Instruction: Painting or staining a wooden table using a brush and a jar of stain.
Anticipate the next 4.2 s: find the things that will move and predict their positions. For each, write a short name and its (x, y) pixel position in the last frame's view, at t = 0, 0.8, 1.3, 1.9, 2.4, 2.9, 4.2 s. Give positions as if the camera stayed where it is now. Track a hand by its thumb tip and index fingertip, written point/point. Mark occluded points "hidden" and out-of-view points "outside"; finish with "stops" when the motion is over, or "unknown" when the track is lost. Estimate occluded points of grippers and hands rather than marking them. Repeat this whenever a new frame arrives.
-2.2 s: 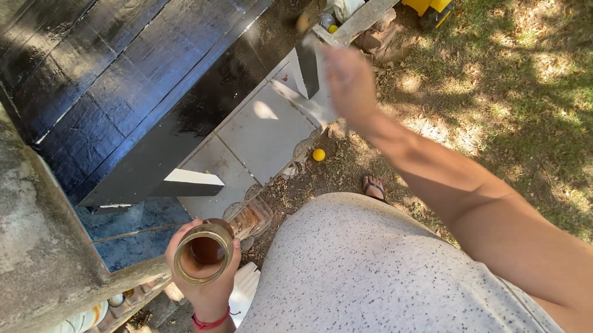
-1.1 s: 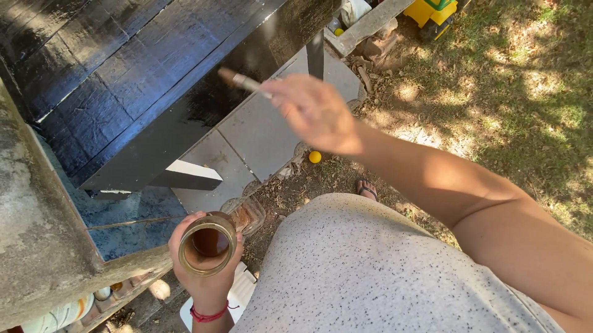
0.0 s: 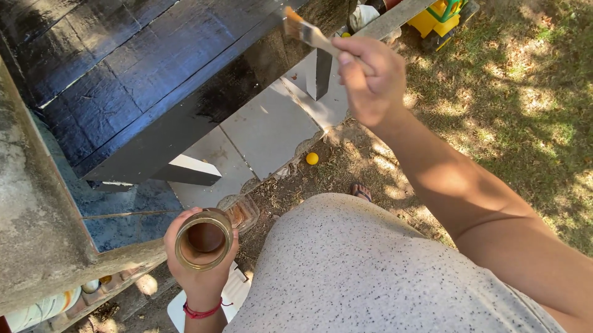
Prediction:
glass jar of brown stain: (204, 240) (209, 239) (214, 245) (206, 257) (181, 275) (174, 269) (155, 265)
wooden-handled paintbrush: (321, 41) (289, 106) (353, 40) (383, 15) (241, 163) (297, 271) (145, 285)
left hand: (237, 235)/(191, 215) (242, 233)/(198, 213) (246, 239)/(201, 220) (239, 248)/(195, 232) (215, 268)/(169, 252) (176, 263)/(150, 249) (150, 245)/(123, 245)
right hand: (346, 52)/(332, 47) (306, 111)/(298, 103) (355, 61)/(355, 58) (384, 29)/(379, 16) (262, 173)/(252, 162) (334, 295)/(325, 278) (149, 297)/(142, 283)

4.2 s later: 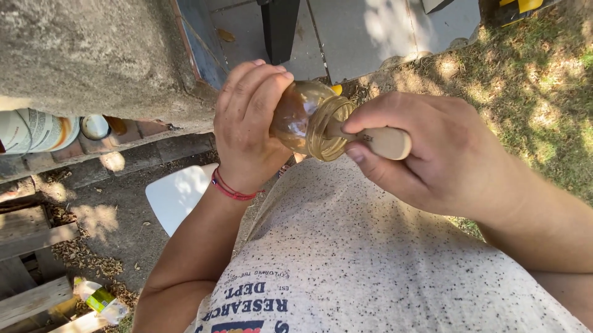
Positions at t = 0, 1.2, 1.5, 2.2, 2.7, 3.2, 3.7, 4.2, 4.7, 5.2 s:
glass jar of brown stain: (310, 120) (285, 97) (273, 108) (259, 133) (247, 140) (239, 145) (234, 152) (231, 153) (232, 154) (237, 152)
wooden-handled paintbrush: (357, 135) outside outside outside outside outside outside outside outside outside
left hand: (303, 93)/(287, 76) (299, 117)/(276, 76) (289, 123)/(263, 86) (285, 143)/(252, 109) (276, 154)/(242, 115) (266, 161)/(231, 117) (266, 164)/(222, 120) (262, 165)/(218, 120) (262, 163)/(218, 120) (269, 164)/(227, 118)
right hand: (354, 152)/(355, 130) (379, 16)/(378, 3) (418, 13)/outside (475, 9)/outside (333, 26)/(326, 9) outside outside outside outside (371, 27)/(354, 6)

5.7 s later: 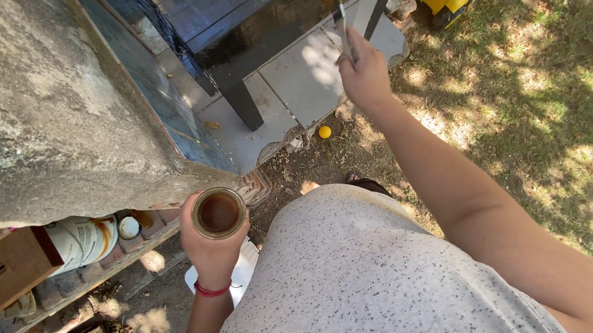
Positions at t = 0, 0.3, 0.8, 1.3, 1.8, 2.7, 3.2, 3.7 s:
glass jar of brown stain: (219, 214) (211, 219) (225, 208) (221, 212) (223, 205) (253, 173) (261, 171) (274, 161)
wooden-handled paintbrush: (344, 34) (359, 26) (250, 89) (339, 24) (262, 80) (294, 170) (278, 167) (290, 154)
left hand: (249, 214)/(204, 192) (244, 218)/(196, 198) (255, 210)/(212, 186) (251, 211)/(206, 190) (249, 206)/(209, 182) (246, 161)/(224, 153) (247, 159)/(232, 151) (259, 150)/(244, 142)
right hand: (348, 52)/(340, 32) (365, 44)/(356, 41) (277, 97)/(259, 90) (345, 40)/(346, 50) (280, 97)/(279, 100) (321, 169)/(312, 166) (318, 149)/(318, 165) (326, 137)/(338, 143)

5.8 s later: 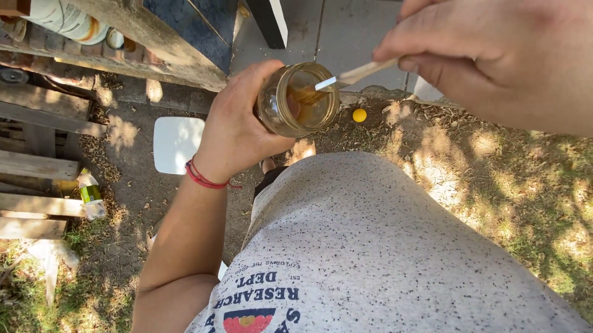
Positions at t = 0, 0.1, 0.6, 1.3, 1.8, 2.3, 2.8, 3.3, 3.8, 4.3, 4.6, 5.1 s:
glass jar of brown stain: (296, 100) (291, 92) (253, 57) (201, 32) (181, 53) (159, 67) (157, 69) (156, 75) (155, 77) (156, 80) (151, 82) (156, 79)
wooden-handled paintbrush: (352, 76) (354, 63) (307, 46) outside (320, 0) outside outside outside (238, 3) (290, 0) outside (364, 12)
left hand: (304, 130)/(291, 75) (298, 121)/(288, 72) (253, 86)/(249, 34) (207, 64)/(202, 23) (189, 79)/(185, 38) (168, 89)/(164, 49) (164, 91)/(162, 53) (163, 97)/(158, 57) (162, 99)/(157, 58) (166, 102)/(160, 61) (163, 105)/(153, 62) (171, 103)/(162, 59)
right hand: (399, 53)/(376, 47) (395, 47)/(380, 34) (340, 41)/(330, 41) (253, 12)/(253, 29) (321, 19)/(308, 16) outside/(211, 3) outside/(210, 1) outside/(213, 19) (244, 23)/(235, 37) (287, 14)/(271, 25) (214, 11)/(209, 25) (362, 22)/(345, 28)

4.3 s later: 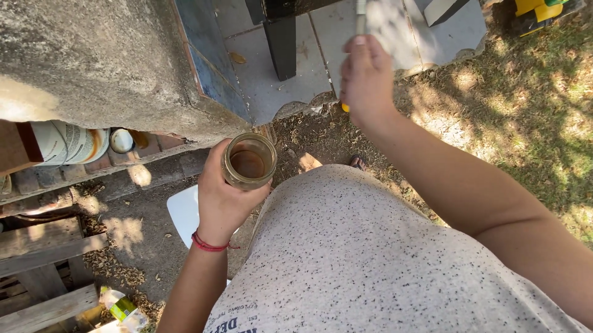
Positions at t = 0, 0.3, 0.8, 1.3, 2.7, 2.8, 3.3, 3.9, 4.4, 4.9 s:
glass jar of brown stain: (248, 162) (243, 165) (250, 160) (248, 160) (251, 156) (247, 156) (255, 151) (250, 153) (248, 153) (260, 152)
wooden-handled paintbrush: (360, 23) (270, 51) (437, 4) (306, 45) (325, 24) (355, 13) (398, 28) (394, 13) (392, 0) (397, 6)
left hand: (269, 179)/(243, 141) (266, 184)/(235, 145) (275, 177)/(246, 138) (279, 175)/(241, 134) (285, 173)/(253, 133) (282, 172)/(251, 134) (287, 169)/(258, 126) (284, 171)/(253, 132) (283, 170)/(256, 135) (293, 170)/(265, 128)
right hand: (360, 37)/(343, 55) (277, 67)/(274, 83) (436, 14)/(418, 26) (318, 63)/(306, 76) (334, 35)/(321, 58) (364, 30)/(345, 51) (403, 44)/(386, 64) outside/(478, 2) (408, 38)/(385, 29) (391, 46)/(373, 37)

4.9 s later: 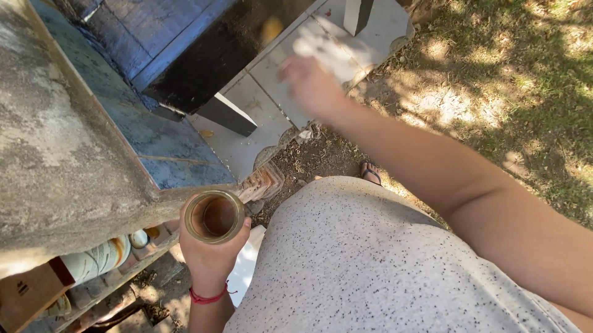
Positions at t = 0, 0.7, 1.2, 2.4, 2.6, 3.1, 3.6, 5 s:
glass jar of brown stain: (213, 216) (210, 232) (204, 238) (203, 236) (195, 242) (201, 239) (204, 237) (206, 239)
wooden-handled paintbrush: (284, 52) (269, 45) (242, 78) (186, 95) (161, 128) (202, 99) (195, 87) outside
left hand: (249, 220)/(211, 195) (241, 238)/(195, 210) (233, 240)/(191, 219) (227, 242)/(190, 214) (217, 247)/(182, 221) (227, 242)/(187, 219) (229, 241)/(188, 218) (240, 239)/(199, 217)
right hand: (295, 82)/(280, 81) (286, 58)/(272, 77) (262, 93)/(253, 103) (198, 106)/(201, 125) (179, 134)/(178, 153) (221, 107)/(224, 129) (211, 97)/(219, 114) outside

